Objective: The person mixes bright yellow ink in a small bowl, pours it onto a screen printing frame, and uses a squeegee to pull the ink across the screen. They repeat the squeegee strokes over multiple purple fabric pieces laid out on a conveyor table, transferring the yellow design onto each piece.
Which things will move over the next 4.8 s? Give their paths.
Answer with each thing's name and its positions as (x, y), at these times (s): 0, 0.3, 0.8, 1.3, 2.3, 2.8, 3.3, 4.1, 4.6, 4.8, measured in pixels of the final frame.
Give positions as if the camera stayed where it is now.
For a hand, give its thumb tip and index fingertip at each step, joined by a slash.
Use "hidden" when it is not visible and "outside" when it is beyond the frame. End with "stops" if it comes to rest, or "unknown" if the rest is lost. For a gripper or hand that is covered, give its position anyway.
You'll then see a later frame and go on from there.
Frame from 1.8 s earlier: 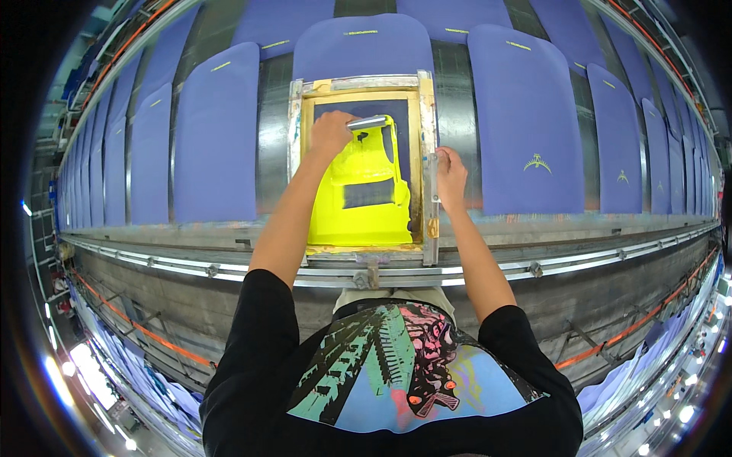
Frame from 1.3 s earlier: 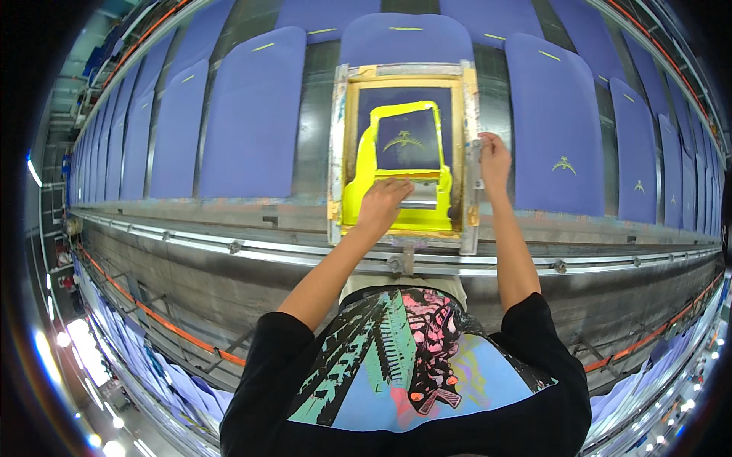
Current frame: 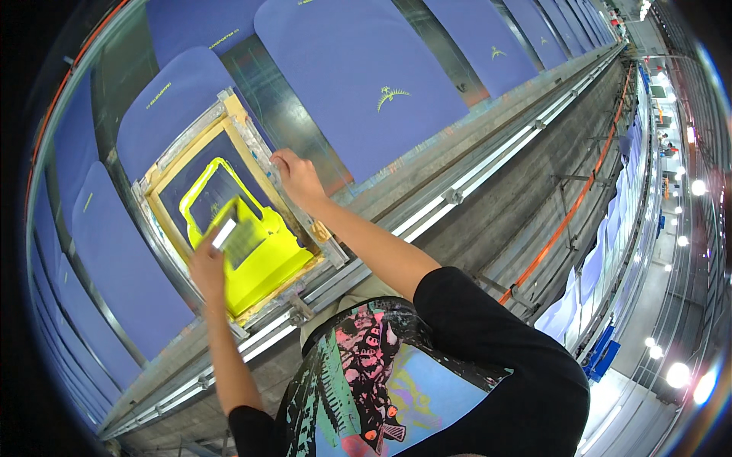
screen printing frame: (237, 214) (235, 214) (231, 217) (228, 221) (231, 216) (229, 216) (226, 214) (228, 219) (223, 223) (223, 224)
metal-handled squeegee: (223, 232) (206, 200) (194, 194) (252, 249) (257, 276) (194, 188) (223, 213) (260, 260) (259, 260) (256, 265)
left hand: (214, 255)/(213, 232) (197, 218)/(197, 198) (188, 213)/(184, 195) (250, 266)/(253, 248) (254, 300)/(253, 275) (189, 210)/(187, 191) (215, 232)/(215, 212) (261, 279)/(257, 253) (260, 280)/(257, 256) (259, 288)/(252, 265)

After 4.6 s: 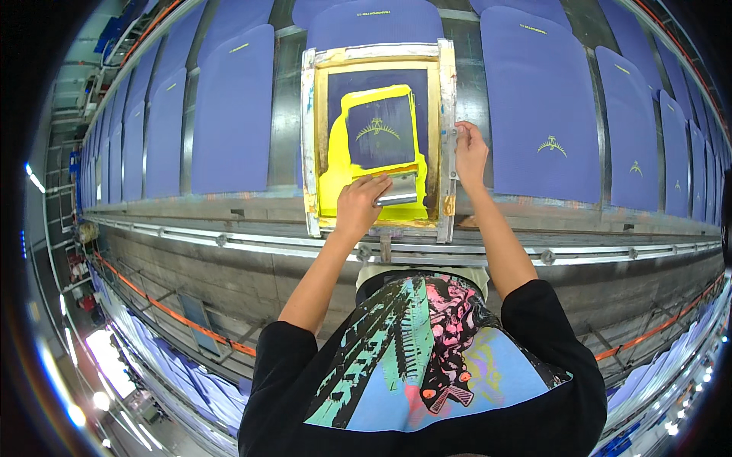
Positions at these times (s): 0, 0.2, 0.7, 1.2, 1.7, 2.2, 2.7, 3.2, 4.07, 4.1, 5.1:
screen printing frame: (379, 137) (379, 137) (377, 137) (380, 135) (379, 134) (375, 138) (378, 138) (377, 138) (378, 137) (379, 138) (437, 134)
metal-handled squeegee: (389, 186) (384, 188) (378, 100) (384, 144) (385, 149) (388, 177) (382, 183) (381, 118) (379, 91) (381, 96) (409, 179)
left hand: (376, 202)/(391, 182) (369, 207)/(382, 186) (360, 110)/(372, 97) (363, 154)/(379, 140) (369, 156)/(386, 147) (373, 193)/(388, 173) (367, 199)/(380, 181) (360, 131)/(372, 118) (359, 101)/(370, 89) (361, 100)/(372, 89) (384, 201)/(406, 176)
right hand: (461, 127)/(458, 127) (463, 126)/(459, 125) (459, 126)/(457, 125) (464, 128)/(461, 127) (461, 125)/(459, 124) (461, 119)/(457, 115) (457, 132)/(454, 130) (456, 134)/(452, 133) (454, 132)/(453, 130) (455, 131)/(454, 129) (486, 118)/(481, 114)

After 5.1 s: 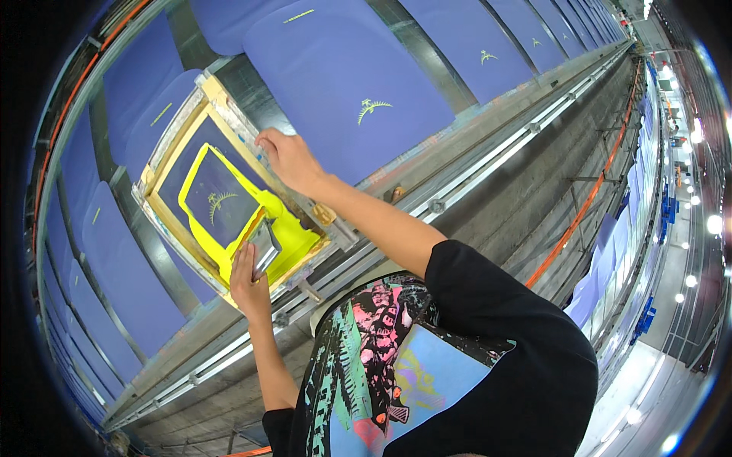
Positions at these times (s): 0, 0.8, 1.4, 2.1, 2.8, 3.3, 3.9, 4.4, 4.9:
screen printing frame: (238, 194) (332, 131) (320, 135) (313, 132) (311, 145) (312, 149) (313, 166) (304, 169) (304, 163)
metal-handled squeegee: (258, 243) (341, 181) (313, 136) (334, 161) (350, 181) (344, 189) (320, 210) (324, 200) (310, 172)
left hand: (256, 276)/(252, 245) (332, 208)/(334, 179) (301, 162)/(302, 139) (324, 175)/(334, 158) (345, 200)/(346, 176) (340, 211)/(340, 184) (320, 237)/(313, 212) (320, 219)/(325, 202) (300, 189)/(309, 173)
right hand: (266, 142)/(262, 141) (380, 87)/(374, 88) (382, 90)/(378, 92) (381, 89)/(377, 90) (377, 76)/(371, 77) (368, 87)/(361, 87) (366, 120)/(360, 119) stops

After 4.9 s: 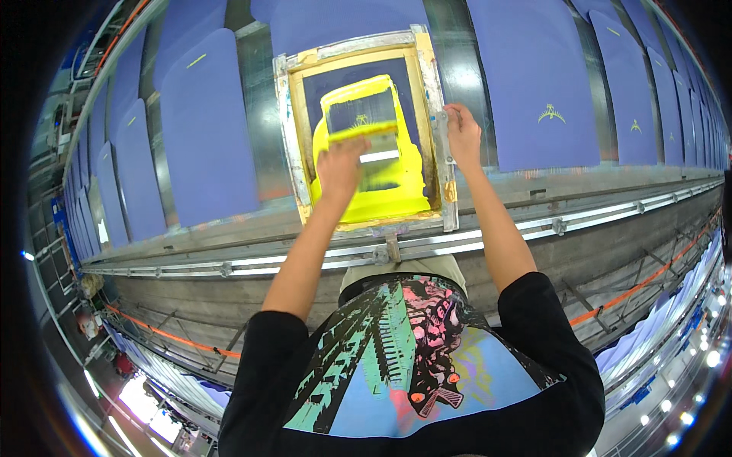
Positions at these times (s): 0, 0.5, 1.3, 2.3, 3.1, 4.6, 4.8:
screen printing frame: (365, 133) (364, 136) (354, 130) (362, 138) (361, 136) (263, 158) (260, 157)
metal-handled squeegee: (367, 144) (359, 100) (378, 184) (355, 96) (356, 87) (260, 202) (264, 210)
left hand: (349, 157)/(366, 145) (340, 108)/(348, 95) (362, 202)/(377, 179) (334, 109)/(349, 94) (336, 93)/(349, 82) (250, 222)/(251, 201) (252, 228)/(258, 214)
right hand: (450, 112)/(448, 110) (446, 113)/(444, 112) (444, 104)/(439, 101) (450, 113)/(446, 112) (446, 112)/(444, 111) (310, 140)/(311, 136) (311, 137)/(314, 133)

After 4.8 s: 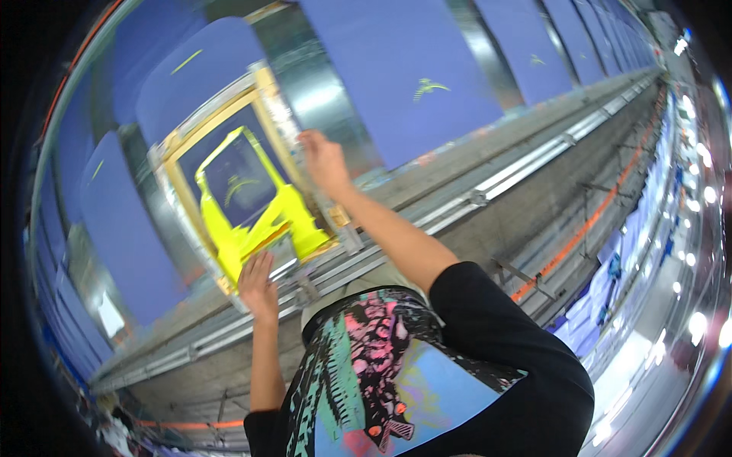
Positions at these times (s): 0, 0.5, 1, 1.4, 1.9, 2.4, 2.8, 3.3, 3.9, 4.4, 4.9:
metal-handled squeegee: (271, 249) (235, 169) (225, 150) (262, 211) (277, 231) (279, 228) (266, 215) (251, 190) (233, 158) (278, 228) (285, 227)
left hand: (267, 278)/(269, 255) (221, 186)/(229, 165) (216, 167)/(222, 150) (252, 221)/(259, 206) (276, 249)/(275, 226) (277, 250)/(276, 227) (260, 234)/(265, 215) (241, 206)/(248, 191) (219, 173)/(226, 156) (275, 247)/(276, 226) (284, 243)/(282, 225)

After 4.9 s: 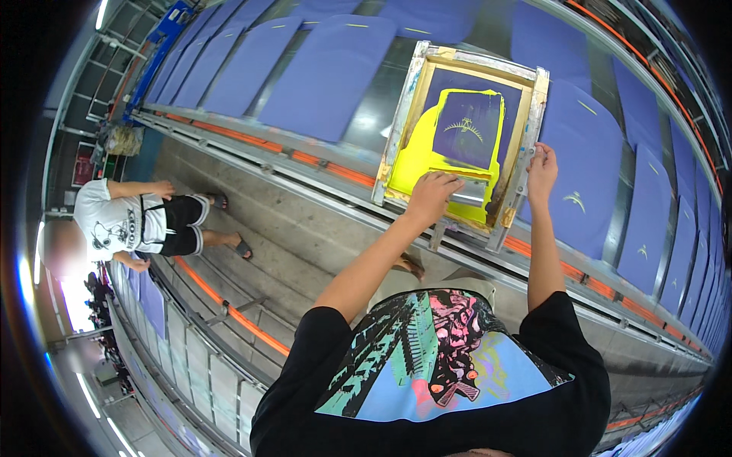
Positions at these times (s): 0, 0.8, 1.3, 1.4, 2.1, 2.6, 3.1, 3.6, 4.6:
metal-handled squeegee: (461, 186) (447, 189) (429, 207) (430, 205) (448, 164) (463, 126) (448, 181) (444, 184) (462, 117)
left hand: (446, 197)/(462, 181) (433, 198)/(445, 183) (413, 218)/(434, 203) (413, 214)/(435, 200) (434, 165)/(450, 163) (448, 120)/(460, 118) (431, 187)/(449, 178) (430, 189)/(445, 179) (446, 114)/(458, 115)
right hand: (539, 147)/(535, 145) (518, 158)/(516, 155) (516, 161)/(514, 160) (517, 162)/(515, 160) (515, 165)/(513, 164) (515, 163)/(512, 162) (522, 157)/(521, 155) (512, 166)/(509, 164) (510, 164)/(509, 162)

